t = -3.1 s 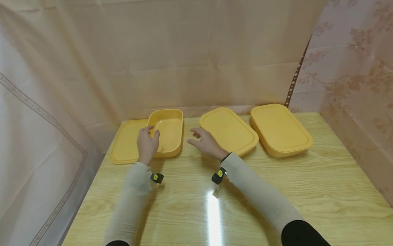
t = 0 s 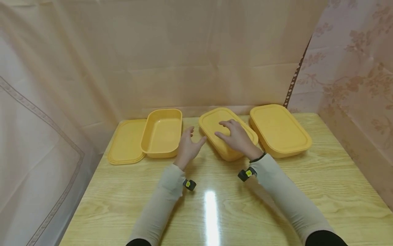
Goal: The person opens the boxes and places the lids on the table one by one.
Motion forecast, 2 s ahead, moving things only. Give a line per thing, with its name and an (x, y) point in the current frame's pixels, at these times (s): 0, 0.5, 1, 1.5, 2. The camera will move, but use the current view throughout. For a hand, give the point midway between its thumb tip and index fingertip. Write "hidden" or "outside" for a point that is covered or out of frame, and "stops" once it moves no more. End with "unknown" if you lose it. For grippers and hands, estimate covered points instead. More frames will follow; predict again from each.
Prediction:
left hand: (200, 132) (204, 136) (207, 138) (212, 140) (214, 140)
right hand: (218, 128) (222, 129) (226, 130) (231, 129) (234, 129)

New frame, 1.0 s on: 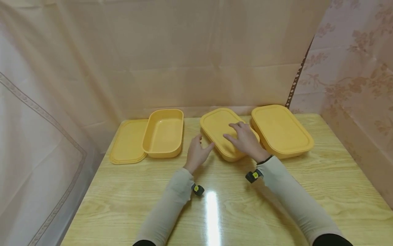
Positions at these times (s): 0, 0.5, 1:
right hand: (227, 130) (233, 129) (236, 129)

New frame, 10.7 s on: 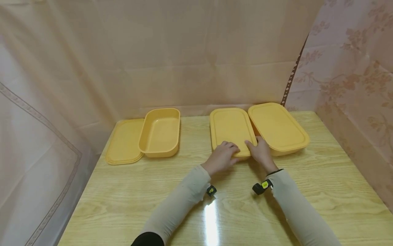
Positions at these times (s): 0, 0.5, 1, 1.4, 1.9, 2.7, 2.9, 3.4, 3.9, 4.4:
right hand: (251, 140) (250, 140) (252, 139) (251, 141) (248, 144) (246, 150) stops

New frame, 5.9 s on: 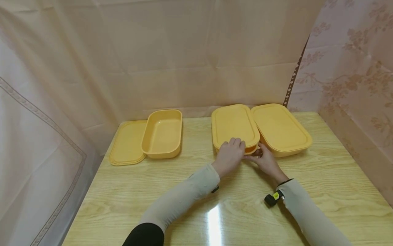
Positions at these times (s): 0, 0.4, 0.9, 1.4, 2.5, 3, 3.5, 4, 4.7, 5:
yellow plastic lid: (235, 127) (235, 125) (233, 123) (231, 122) (223, 119) (219, 118) (216, 118) (213, 119) (209, 123) (209, 125)
left hand: (244, 150) (241, 143) (237, 144) (236, 144) (226, 143) (221, 141) (218, 141) (215, 140) (212, 143) (212, 144)

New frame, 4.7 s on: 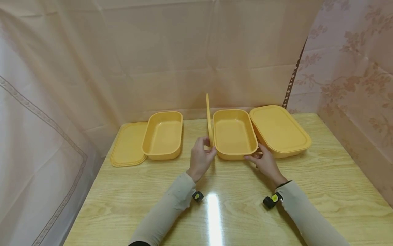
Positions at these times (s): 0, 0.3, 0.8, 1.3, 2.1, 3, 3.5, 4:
yellow plastic lid: (209, 124) (209, 126) (210, 127) (209, 128) (206, 131) (202, 132) (201, 133) (199, 132)
left hand: (212, 144) (212, 145) (213, 147) (213, 148) (209, 151) (202, 151) (198, 152) (199, 152)

